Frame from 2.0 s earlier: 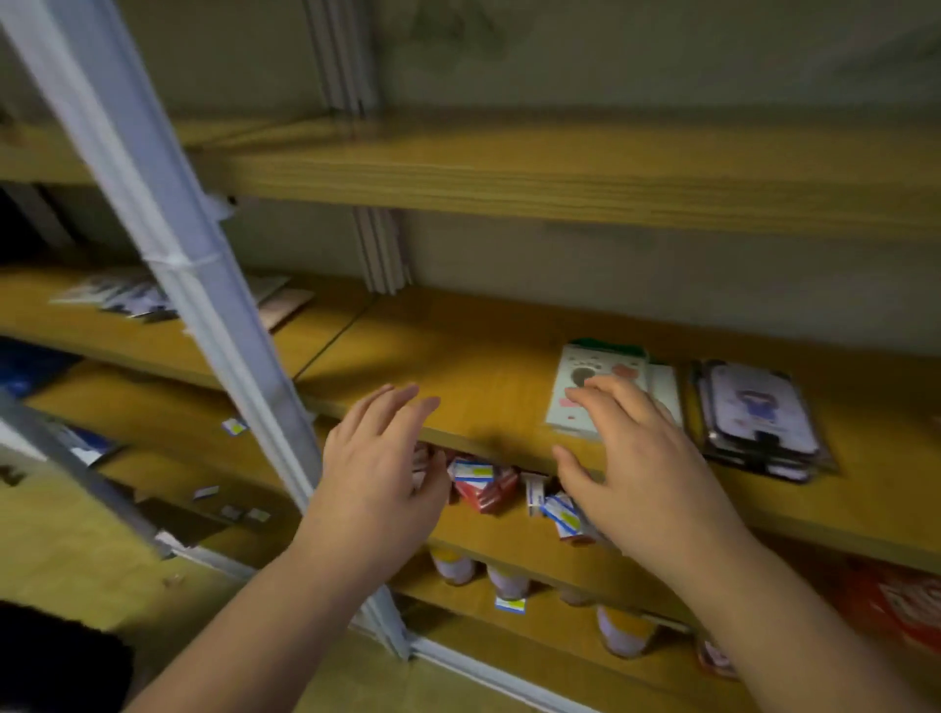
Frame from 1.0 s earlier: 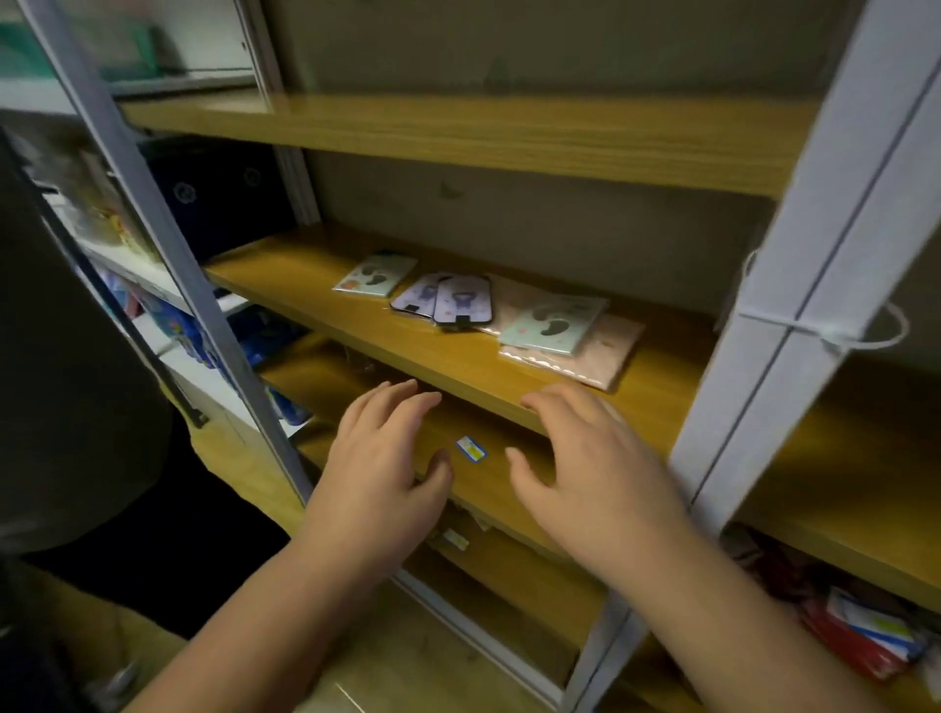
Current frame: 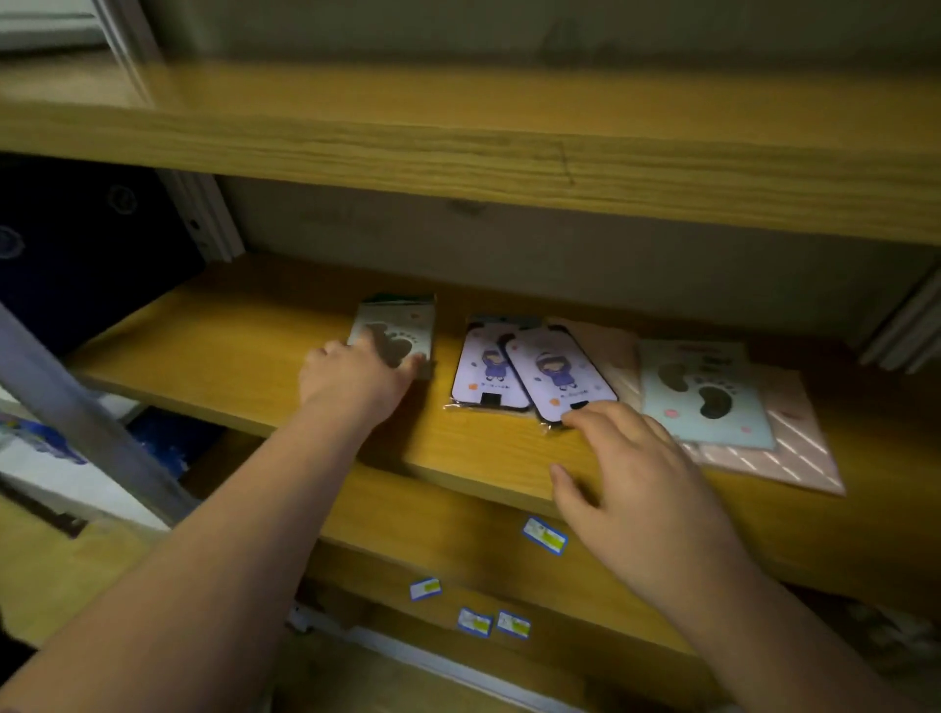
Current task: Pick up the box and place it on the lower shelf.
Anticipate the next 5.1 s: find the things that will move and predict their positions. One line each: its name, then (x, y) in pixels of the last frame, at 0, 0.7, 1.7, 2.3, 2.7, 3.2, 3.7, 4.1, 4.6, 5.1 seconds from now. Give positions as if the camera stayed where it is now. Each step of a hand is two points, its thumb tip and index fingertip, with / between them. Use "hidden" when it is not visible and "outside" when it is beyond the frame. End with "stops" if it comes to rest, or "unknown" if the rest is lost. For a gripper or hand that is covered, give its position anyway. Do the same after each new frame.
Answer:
green footprint packet with hearts: (394, 332) (391, 354) (428, 374) (645, 588) outside outside outside outside outside outside
purple cartoon girl case: (559, 373) (559, 373) (543, 397) outside hidden hidden hidden outside outside outside
left hand: (422, 357)/(364, 339) (387, 356)/(365, 334) (414, 382)/(396, 351) (650, 634)/(614, 578) unknown
right hand: (554, 464)/(559, 410) (556, 412)/(581, 374) (515, 419)/(568, 393) outside unknown

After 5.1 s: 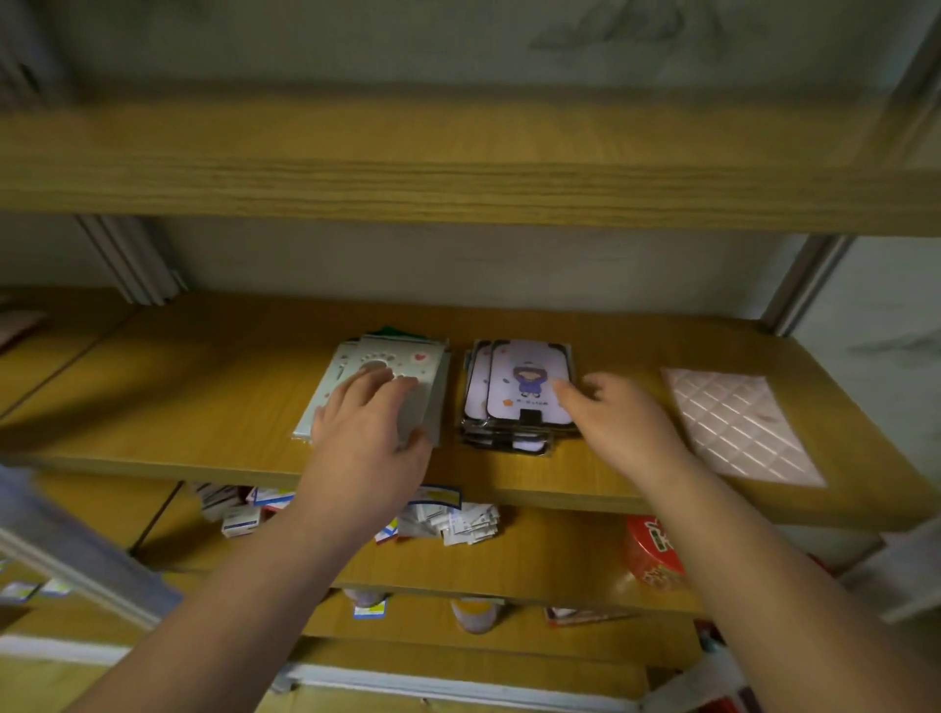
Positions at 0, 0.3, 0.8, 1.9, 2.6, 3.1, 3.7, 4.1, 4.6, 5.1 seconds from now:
left hand: (420, 424)/(413, 372) (412, 419)/(400, 363) (228, 463)/(208, 401) outside outside outside outside outside outside outside
right hand: (553, 378)/(564, 388) (541, 394)/(553, 353) (351, 422)/(362, 377) outside outside outside outside outside outside outside

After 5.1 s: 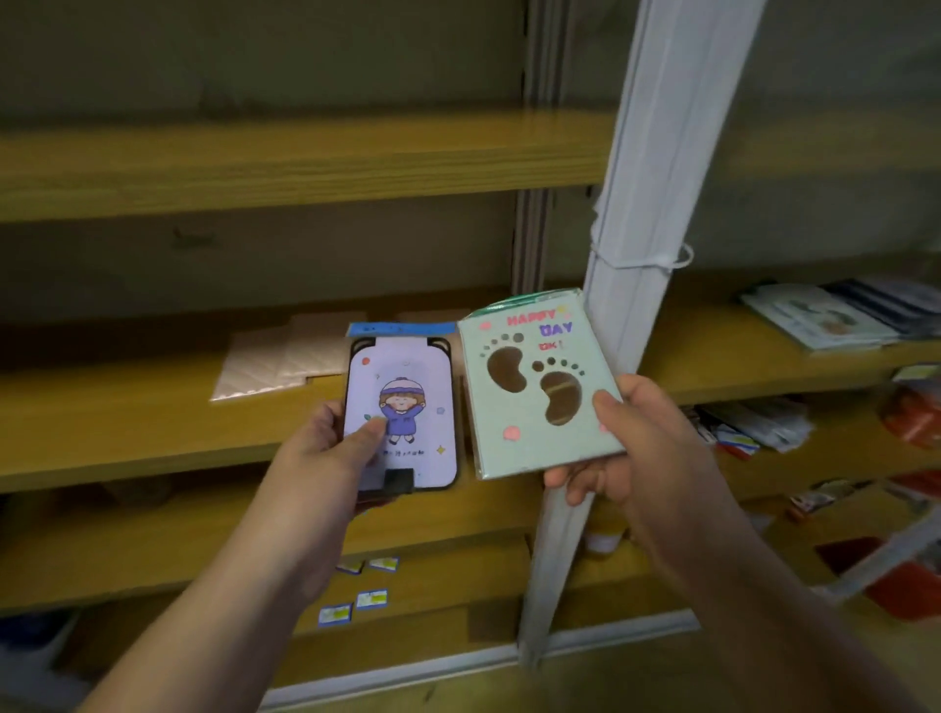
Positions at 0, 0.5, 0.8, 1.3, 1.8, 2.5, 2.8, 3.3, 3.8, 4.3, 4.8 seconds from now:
purple cartoon girl case: (400, 410) (699, 483) (851, 457) (849, 335) (790, 303) (900, 289) stops
green Happy Day footprint packet: (540, 384) (887, 454) outside outside (822, 300) (806, 307) stops
left hand: (383, 415)/(388, 403) (692, 487)/(682, 473) (847, 456)/(842, 443) (850, 333)/(839, 325) (787, 302)/(784, 292) (899, 284)/(893, 268) (900, 280)/(888, 278) outside/(910, 285) (930, 331)/(896, 304) (796, 412)/(750, 374) (582, 506)/(522, 446)
right hand: (586, 393)/(574, 389) outside/(915, 456) outside outside (842, 299)/(842, 310) outside outside outside outside (873, 383)/(839, 350) (643, 465)/(608, 423)

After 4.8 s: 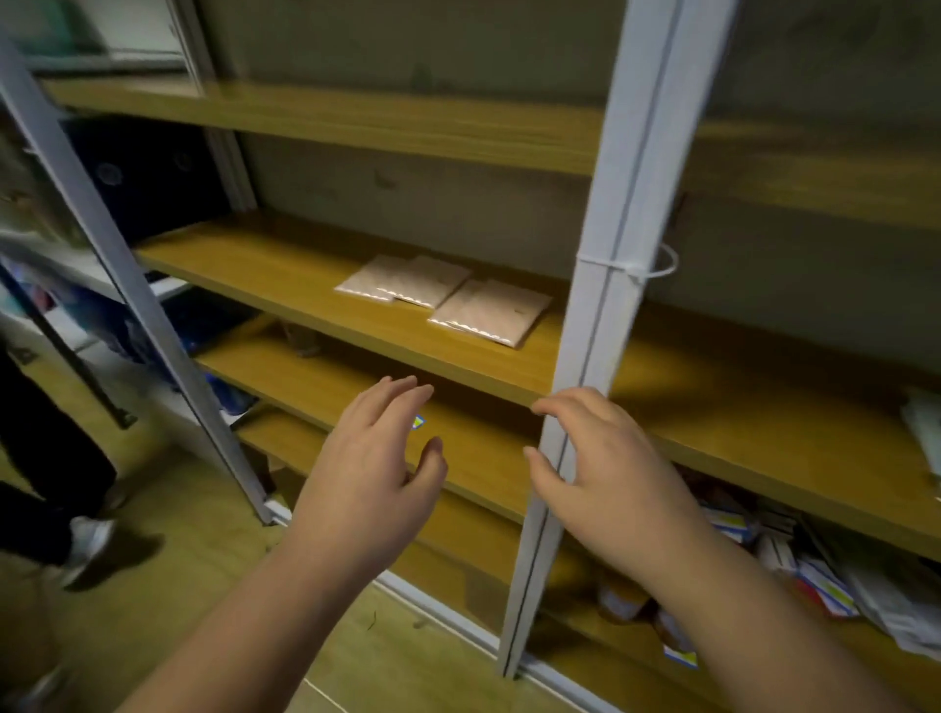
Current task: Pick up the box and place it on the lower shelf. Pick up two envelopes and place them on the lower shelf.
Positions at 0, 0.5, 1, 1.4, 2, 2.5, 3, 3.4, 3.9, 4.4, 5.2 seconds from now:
pink quilted envelope: (425, 281) (425, 281) (425, 281) (425, 276) (381, 284) (384, 280) (390, 297) (420, 360) (713, 507) outside outside
pink quilted envelope: (501, 312) (501, 312) (501, 312) (501, 312) (495, 310) (489, 310) (432, 328) (553, 435) outside outside outside
left hand: (443, 439)/(432, 375) (362, 329)/(355, 291) (433, 287)/(407, 268) (425, 289)/(412, 268) (374, 286)/(375, 273) (375, 280)/(378, 271) (377, 297)/(385, 283) (396, 365)/(418, 339) (674, 495)/(672, 455) outside outside
right hand: (523, 445)/(524, 402) (411, 330)/(423, 306) (418, 312)/(431, 297) (421, 307)/(440, 290) (455, 307)/(531, 314) (482, 301)/(496, 307) (425, 319)/(455, 316) (584, 440)/(605, 421) outside outside outside

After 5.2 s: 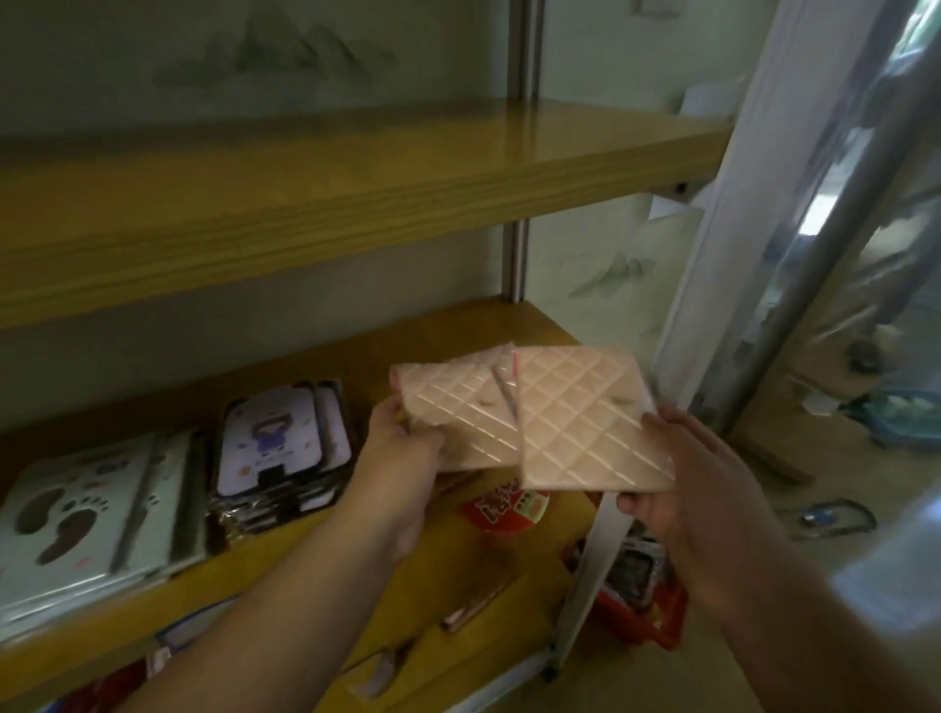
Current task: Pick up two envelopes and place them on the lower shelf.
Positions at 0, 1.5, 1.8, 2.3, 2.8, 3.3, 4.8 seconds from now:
pink quilted envelope: (591, 419) (490, 388) stops
left hand: (451, 430)/(418, 386) (422, 453)/(381, 395) (332, 520)/(287, 446) outside unknown
right hand: (641, 427)/(632, 408) (506, 401)/(497, 368) (408, 469)/(393, 429) outside unknown

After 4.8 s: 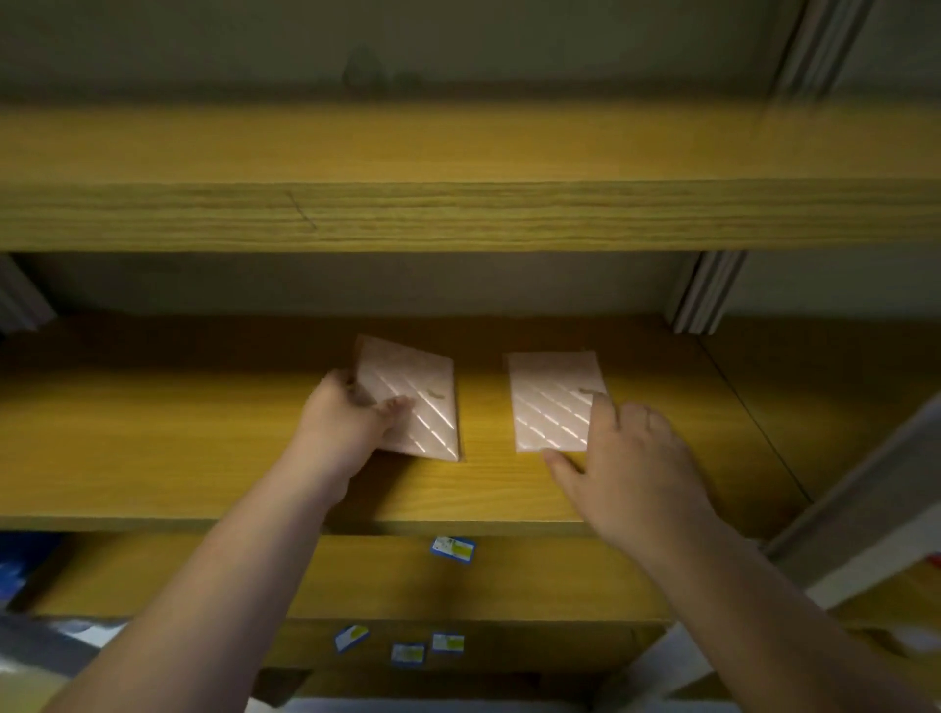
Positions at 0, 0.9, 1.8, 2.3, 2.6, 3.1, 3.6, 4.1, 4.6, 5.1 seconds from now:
pink quilted envelope: (407, 400) (415, 420) (711, 644) outside outside outside outside outside hidden hidden
pink quilted envelope: (557, 400) (558, 427) outside outside outside outside outside outside outside outside
left hand: (408, 397)/(378, 380) (394, 425)/(386, 403) (704, 661)/(679, 623) outside outside outside outside outside outside outside
right hand: (545, 442)/(596, 399) (543, 459)/(613, 372) outside outside outside outside outside outside outside outside

